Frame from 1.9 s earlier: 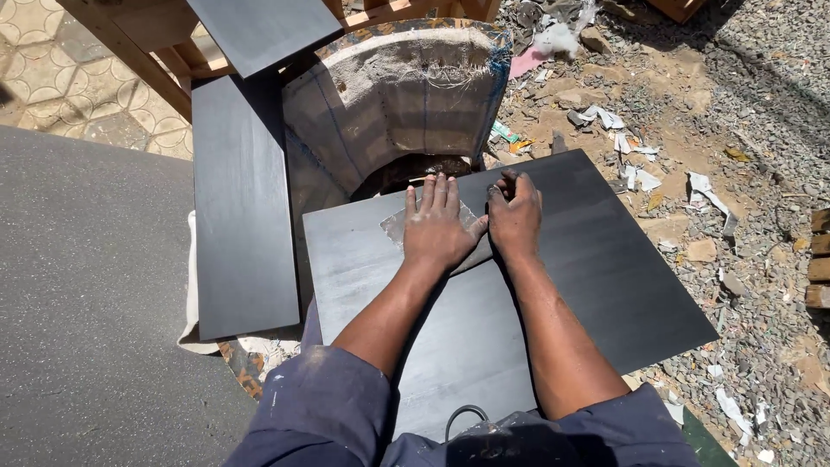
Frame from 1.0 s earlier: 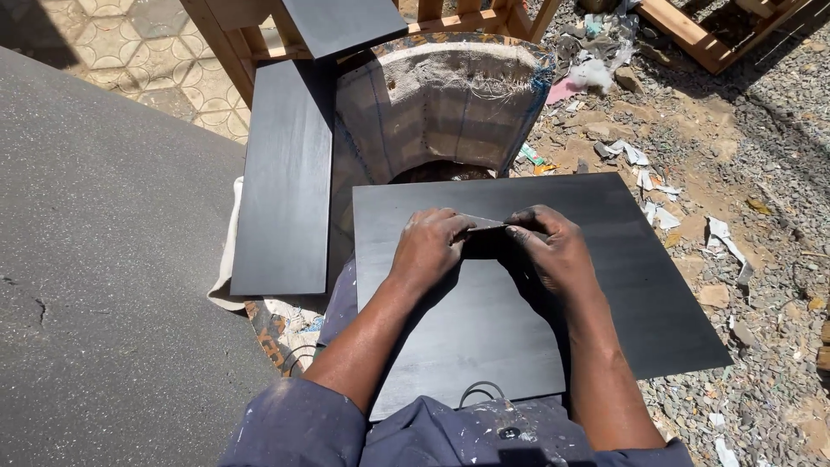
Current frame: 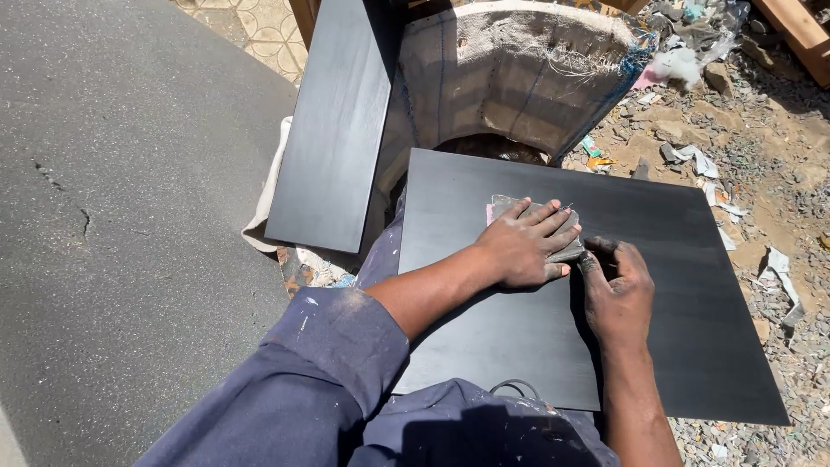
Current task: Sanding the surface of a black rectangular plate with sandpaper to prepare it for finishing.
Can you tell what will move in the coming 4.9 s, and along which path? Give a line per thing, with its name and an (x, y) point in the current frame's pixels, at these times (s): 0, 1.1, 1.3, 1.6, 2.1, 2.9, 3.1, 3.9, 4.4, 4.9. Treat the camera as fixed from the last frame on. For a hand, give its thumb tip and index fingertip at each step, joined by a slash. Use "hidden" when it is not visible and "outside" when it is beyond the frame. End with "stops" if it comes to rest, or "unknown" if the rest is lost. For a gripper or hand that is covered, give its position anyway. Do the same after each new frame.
large black rectangular plate: (571, 279) (581, 269) (607, 279) (612, 279) (580, 267) (578, 249) (597, 252) (583, 247) (583, 243) (587, 231)
gray and pink sandpaper: (534, 227) (555, 212) (426, 192) (557, 265) (581, 289) (669, 226) (518, 213) (555, 255) (643, 262) (478, 284)
left hand: (561, 259)/(564, 224) (575, 215)/(554, 179) (490, 199)/(465, 168) (607, 311)/(604, 283) (495, 217)/(491, 202) (434, 198)/(423, 177) (443, 146)/(439, 129) (506, 166)/(481, 141) (511, 168)/(482, 135) (518, 172)/(482, 144)
right hand: (587, 254)/(591, 240) (633, 240)/(650, 229) (661, 243)/(680, 233) (606, 243)/(604, 239) (521, 283)/(526, 241) (630, 221)/(643, 198) (471, 228)/(482, 199) (531, 290)/(532, 272) (611, 303)/(600, 248) (488, 339)/(474, 289)

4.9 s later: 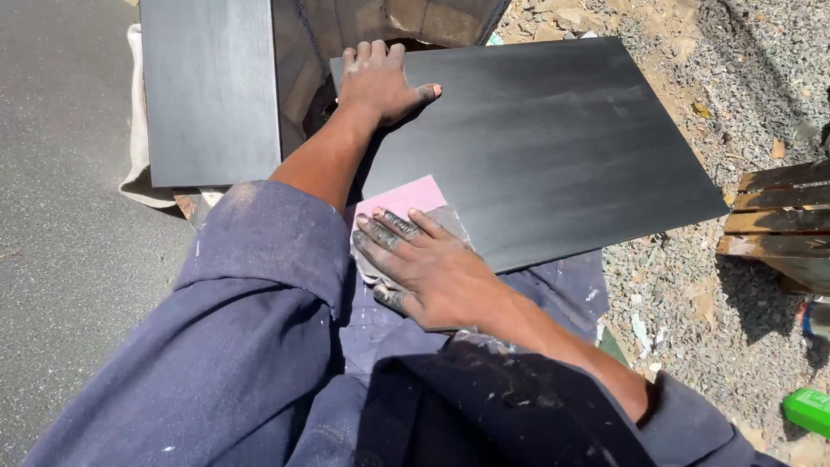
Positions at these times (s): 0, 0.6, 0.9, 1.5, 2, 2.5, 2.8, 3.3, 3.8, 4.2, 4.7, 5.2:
large black rectangular plate: (516, 153) (527, 168) (521, 158) (512, 148) (505, 159) (499, 165) (499, 169) (523, 152) (524, 148) (519, 160) (504, 179) (520, 185)
gray and pink sandpaper: (409, 223) (418, 174) (433, 233) (388, 193) (457, 129) (450, 131) (442, 140) (419, 217) (471, 225) (681, 146) (673, 202) (549, 207)
left hand: (439, 98)/(396, 68) (419, 90)/(405, 67) (408, 82)/(404, 60) (397, 64)/(394, 49) (378, 129)/(340, 97) (427, 317)/(393, 262) (384, 266)/(366, 279) (429, 120)/(386, 78) (424, 106)/(378, 83) (438, 110)/(393, 83) (433, 82)/(393, 73) (432, 57)/(414, 64)
right hand: (427, 280)/(405, 230) (394, 233)/(378, 176) (390, 279)/(377, 218) (329, 232)/(318, 185) (430, 104)/(434, 95) (424, 111)/(431, 113) (402, 132)/(413, 109) (355, 262)/(348, 218) (436, 245)/(432, 206) (657, 145)/(674, 130) (662, 208)/(679, 196) (475, 228)/(481, 181)

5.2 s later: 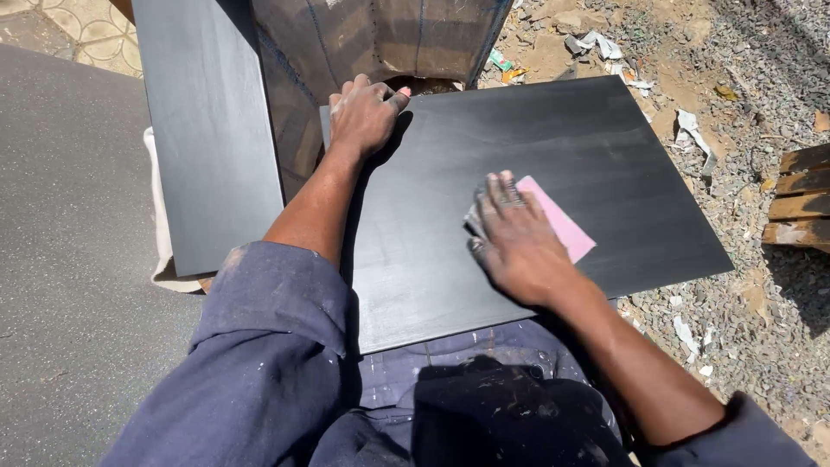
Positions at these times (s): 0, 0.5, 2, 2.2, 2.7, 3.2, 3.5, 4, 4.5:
large black rectangular plate: (508, 201) (509, 196) (516, 221) (516, 221) (516, 221) (521, 202) (511, 207) (536, 188) (505, 197)
gray and pink sandpaper: (538, 223) (584, 173) (502, 179) (502, 188) (514, 190) (449, 257) (659, 211) (459, 269) (423, 275)
left hand: (405, 88)/(390, 95) (411, 110)/(389, 117) (468, 157)/(462, 159) (473, 158)/(468, 162) (489, 173)/(477, 173) (455, 114)/(469, 131) (450, 124)/(466, 141) (447, 96)/(465, 117) (420, 109)/(392, 120)
right hand: (467, 253)/(468, 204) (621, 149)/(629, 151) (518, 186)/(525, 180) (501, 205)/(501, 191) (522, 201)/(522, 166) (434, 295)/(417, 249) (643, 234)/(657, 214) (434, 286)/(428, 234) (416, 287)/(406, 242)

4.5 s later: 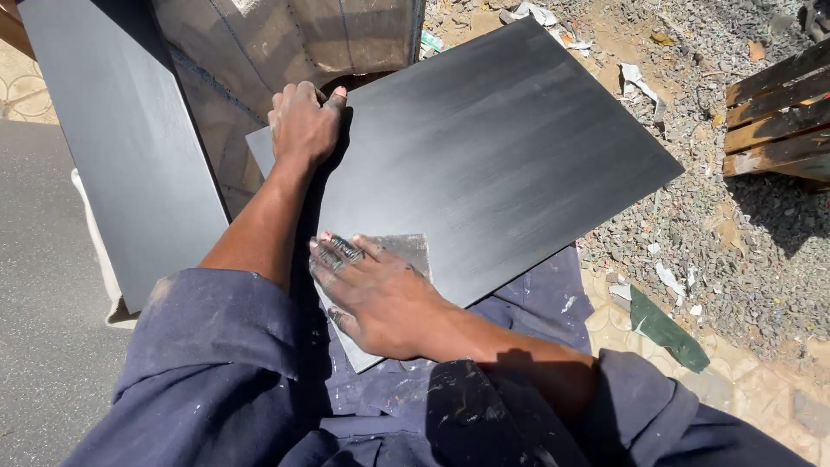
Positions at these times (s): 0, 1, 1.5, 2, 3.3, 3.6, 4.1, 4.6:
large black rectangular plate: (454, 171) (470, 213) (453, 182) (472, 180) (455, 178) (454, 168) (459, 171) (494, 222)
gray and pink sandpaper: (383, 266) (584, 97) (564, 65) (550, 64) (516, 80) (351, 141) (406, 126) (455, 166)
left hand: (351, 98)/(325, 114) (362, 117)/(351, 132) (413, 231)/(356, 196) (429, 254)/(364, 208) (350, 185)/(300, 159) (353, 171)/(292, 142) (370, 185)/(306, 142) (370, 160)/(338, 144)
right hand: (377, 279)/(361, 236) (532, 102)/(543, 80) (509, 70)/(515, 39) (499, 74)/(504, 36) (482, 92)/(479, 65) (323, 152)/(321, 126) (374, 137)/(373, 105) (409, 182)/(412, 147)

